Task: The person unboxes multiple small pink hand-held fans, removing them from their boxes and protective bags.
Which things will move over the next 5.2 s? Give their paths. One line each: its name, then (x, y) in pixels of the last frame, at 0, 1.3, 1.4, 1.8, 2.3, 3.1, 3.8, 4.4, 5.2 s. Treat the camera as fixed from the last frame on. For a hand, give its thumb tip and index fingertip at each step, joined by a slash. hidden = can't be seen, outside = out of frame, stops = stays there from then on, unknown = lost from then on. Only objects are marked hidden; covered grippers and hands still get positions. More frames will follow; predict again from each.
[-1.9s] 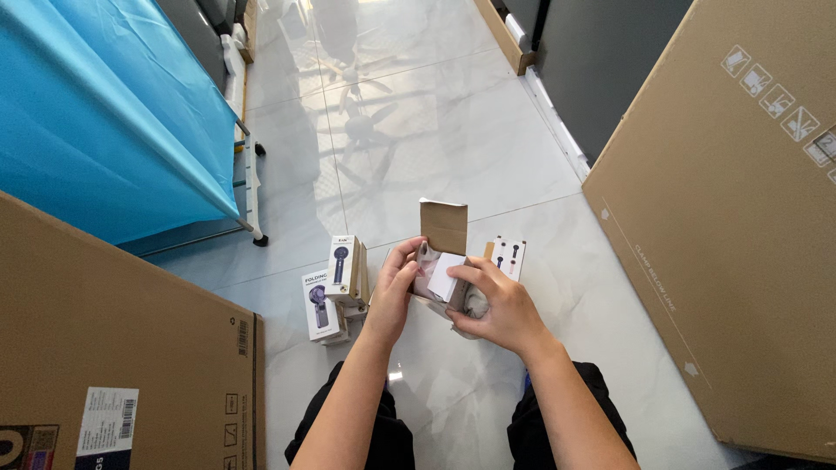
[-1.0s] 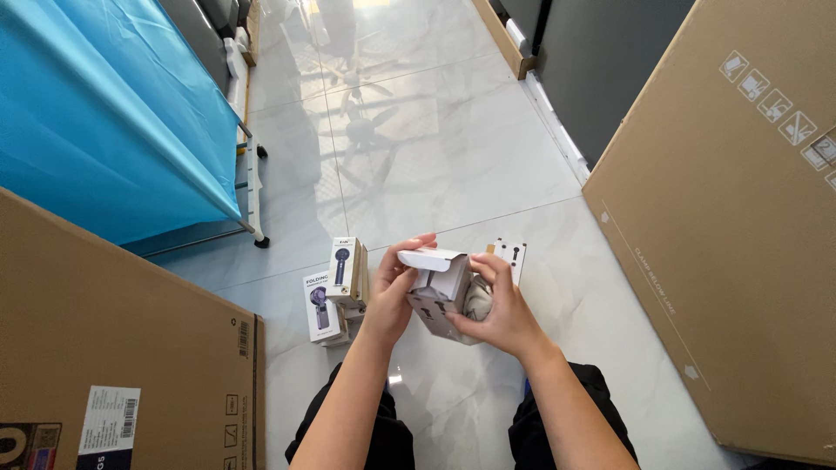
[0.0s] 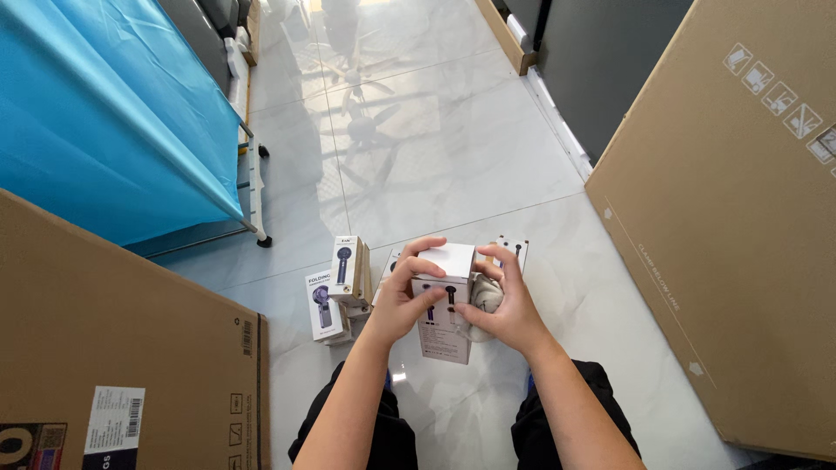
white fan box with printed fan pictures: (444, 300) (434, 298) (430, 294) (436, 271) (488, 240) (517, 237) (474, 240) (450, 248) (454, 253)
crumpled off-white cloth: (485, 299) (490, 319) (491, 335) (470, 304) (506, 286) (543, 255) (517, 269) (507, 273) (508, 277)
left hand: (446, 294)/(439, 279) (390, 247)/(397, 243) (379, 243)/(388, 239) (406, 227)/(414, 220) (485, 262)/(468, 237) (511, 273)/(489, 222) (452, 277)/(449, 227) (433, 283)/(429, 232) (435, 284)/(436, 235)
right hand: (459, 310)/(482, 251) (471, 275)/(460, 253) (458, 304)/(453, 277) (447, 286)/(456, 259) (499, 254)/(497, 251) (548, 228)/(571, 205) (509, 244)/(510, 222) (494, 253)/(490, 231) (488, 266)/(488, 235)

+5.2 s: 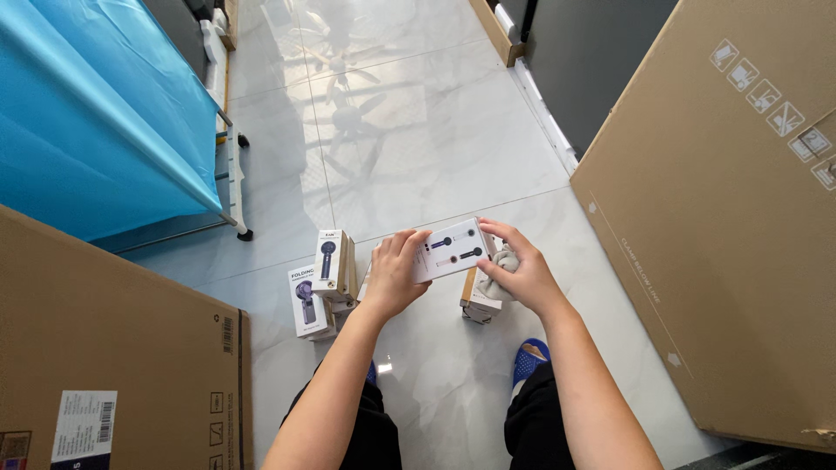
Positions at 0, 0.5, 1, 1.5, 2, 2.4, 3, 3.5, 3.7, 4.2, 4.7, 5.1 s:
white fan box with printed fan pictures: (445, 251) (446, 251) (456, 243) (480, 245) (485, 245) (495, 248) stops
white and gold fan box: (379, 270) (379, 270) (379, 270) (379, 270) (379, 270) (379, 270) (388, 260) (387, 240) (392, 216) (386, 230) (389, 281) (389, 286)
crumpled off-white cloth: (499, 274) (502, 275) (490, 274) (509, 284) (512, 296) (470, 273) (429, 278) (444, 264) (454, 250) (449, 245) (444, 265) (445, 270)
left hand: (425, 281)/(426, 231) (427, 283)/(428, 232) (444, 284)/(431, 232) (470, 277)/(452, 236) (502, 267)/(462, 248) (440, 249)/(417, 240) (399, 284)/(373, 254) (401, 257)/(387, 224) (396, 242)/(384, 205) (429, 251)/(407, 198) (431, 256)/(419, 227) (435, 264)/(418, 240)
right hand: (479, 263)/(479, 231) (481, 263)/(479, 231) (469, 269)/(491, 209) (491, 281)/(519, 229) (496, 295)/(501, 274) (458, 260)/(470, 245) (435, 253)/(445, 252) (449, 230)/(442, 239) (463, 212)/(456, 220) (423, 245)/(448, 202) (423, 282)/(438, 236) (422, 292)/(438, 244)

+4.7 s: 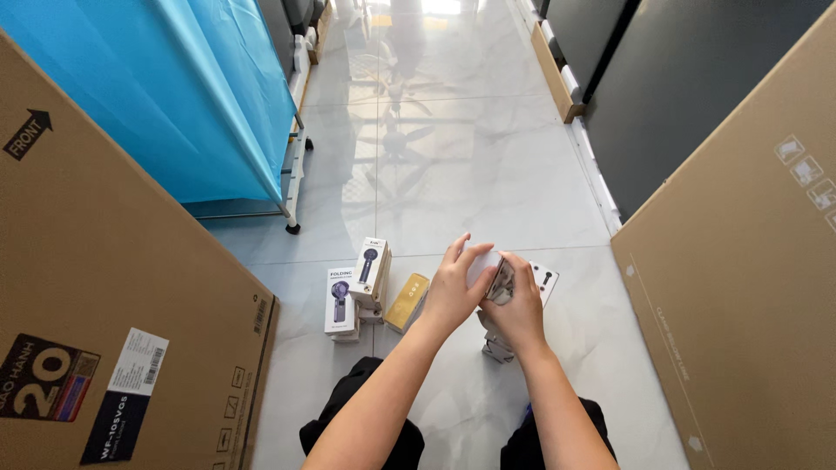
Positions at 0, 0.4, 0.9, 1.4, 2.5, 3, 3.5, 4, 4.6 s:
white and gold fan box: (485, 273) (484, 277) (482, 279) (480, 273) (485, 270) (493, 269) (493, 271) (490, 273) (464, 294)
crumpled off-white cloth: (502, 283) (502, 288) (503, 289) (512, 289) (510, 286) (521, 284) (520, 286) (520, 288) (494, 303)
left hand: (494, 271)/(488, 241) (497, 279)/(484, 253) (467, 257)/(467, 241) (425, 238)/(428, 233) (481, 276)/(481, 265) (480, 281)/(475, 282) (485, 298)/(492, 271) (484, 298)/(493, 264) (461, 337)/(476, 259)
right hand: (477, 295)/(502, 254) (474, 304)/(501, 262) (469, 303)/(503, 261) (475, 299)/(513, 259) (475, 293)/(516, 255) (485, 290)/(528, 254) (495, 296)/(528, 255) (497, 299)/(525, 256) (476, 318)/(498, 270)

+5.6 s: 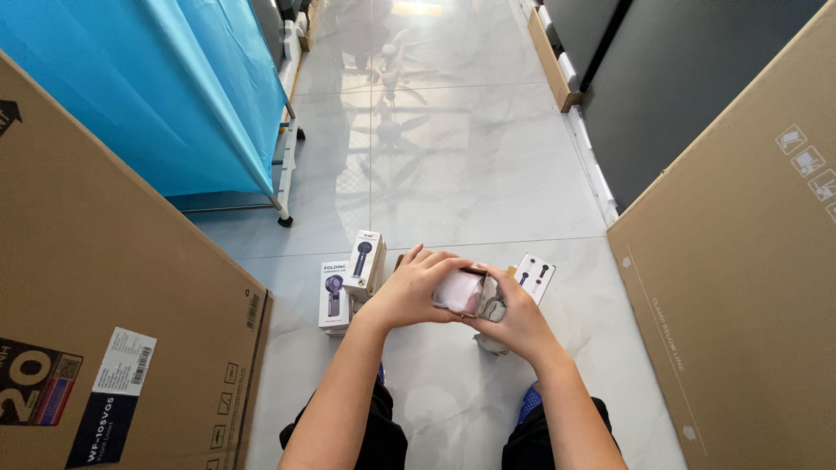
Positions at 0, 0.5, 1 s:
left hand: (457, 322)/(470, 267) (457, 302)/(478, 273) (456, 272)/(460, 269)

